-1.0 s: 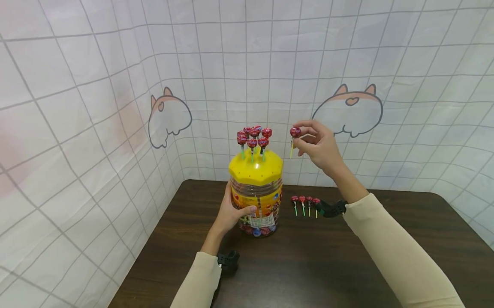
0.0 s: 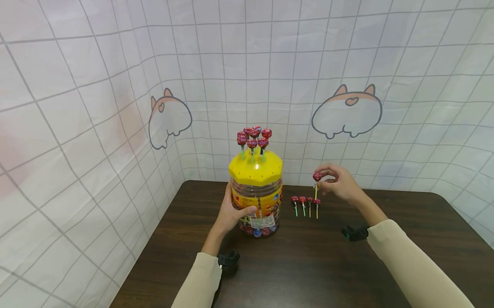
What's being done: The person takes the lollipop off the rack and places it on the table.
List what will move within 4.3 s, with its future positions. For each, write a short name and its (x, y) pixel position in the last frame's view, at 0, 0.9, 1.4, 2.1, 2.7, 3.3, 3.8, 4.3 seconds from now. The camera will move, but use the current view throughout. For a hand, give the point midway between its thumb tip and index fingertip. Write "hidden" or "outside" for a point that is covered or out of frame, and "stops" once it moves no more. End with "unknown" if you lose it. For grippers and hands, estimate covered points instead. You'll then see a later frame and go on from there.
dark red lollipop with yellow stick: (317, 179) (327, 200) (327, 202) stops
right hand: (313, 177) (323, 197) (322, 200) (320, 200) (320, 200) (319, 201) (320, 197) (306, 164)

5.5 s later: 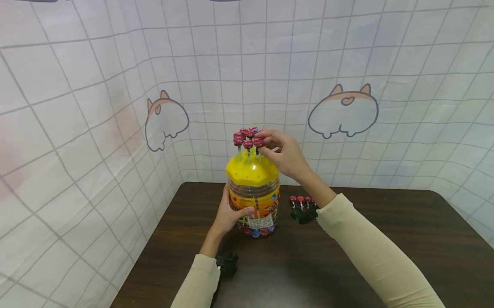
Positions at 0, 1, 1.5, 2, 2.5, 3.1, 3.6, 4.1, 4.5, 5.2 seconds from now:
dark red lollipop with green stick: (259, 144) (301, 150) (314, 167) (322, 180) (326, 188) (330, 200) (331, 202) stops
right hand: (256, 143) (296, 149) (309, 164) (316, 177) (321, 187) (324, 198) stops

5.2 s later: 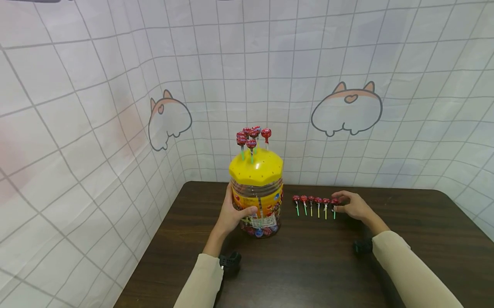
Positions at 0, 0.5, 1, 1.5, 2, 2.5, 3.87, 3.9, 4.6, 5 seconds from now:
dark red lollipop with green stick: (251, 145) (251, 145) (251, 145) (251, 145) (251, 145) (251, 145) (317, 166) (316, 168) (306, 203) (302, 211)
right hand: (328, 200) (334, 195) (328, 193) (295, 154) (261, 144) (249, 144) (311, 165) (311, 167) (300, 200) (298, 208)

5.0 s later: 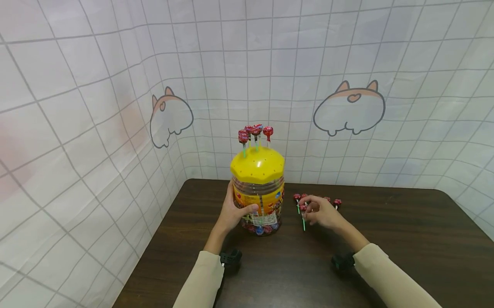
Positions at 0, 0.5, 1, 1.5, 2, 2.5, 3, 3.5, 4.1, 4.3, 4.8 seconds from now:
dark red lollipop with green stick: (303, 210) (302, 214) (302, 216) (302, 216) (301, 216) (296, 218) stops
bright red lollipop with white stick: (268, 133) (268, 133) (268, 133) (268, 133) (268, 133) (268, 133) (268, 133) (268, 133) (274, 124) (281, 129) (295, 150)
right hand: (299, 207) (297, 211) (297, 212) (296, 215) (296, 214) (299, 197) (283, 149) (269, 134) (270, 123) (277, 130) (289, 149)

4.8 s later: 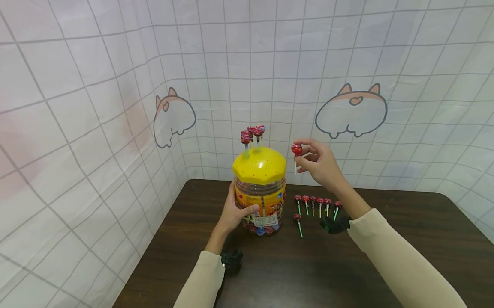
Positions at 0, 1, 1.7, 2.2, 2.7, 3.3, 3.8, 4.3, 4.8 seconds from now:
bright red lollipop with white stick: (296, 151) (306, 190) (308, 211) (307, 215) (308, 215) (307, 217) stops
right hand: (291, 150) (302, 189) (304, 209) (303, 212) stops

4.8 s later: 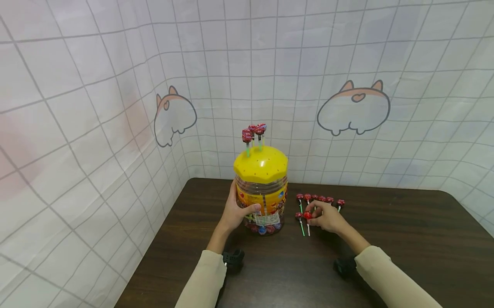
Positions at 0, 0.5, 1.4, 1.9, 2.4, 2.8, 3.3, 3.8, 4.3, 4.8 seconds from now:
dark red lollipop with green stick: (259, 132) (259, 132) (259, 131) (263, 123) (279, 137) (291, 154) (306, 176) (315, 195) (317, 204) (316, 212)
right hand: (304, 214) (300, 171) (260, 133) (260, 125) (276, 138) (287, 155) (302, 176) (312, 193) (313, 203) (313, 210)

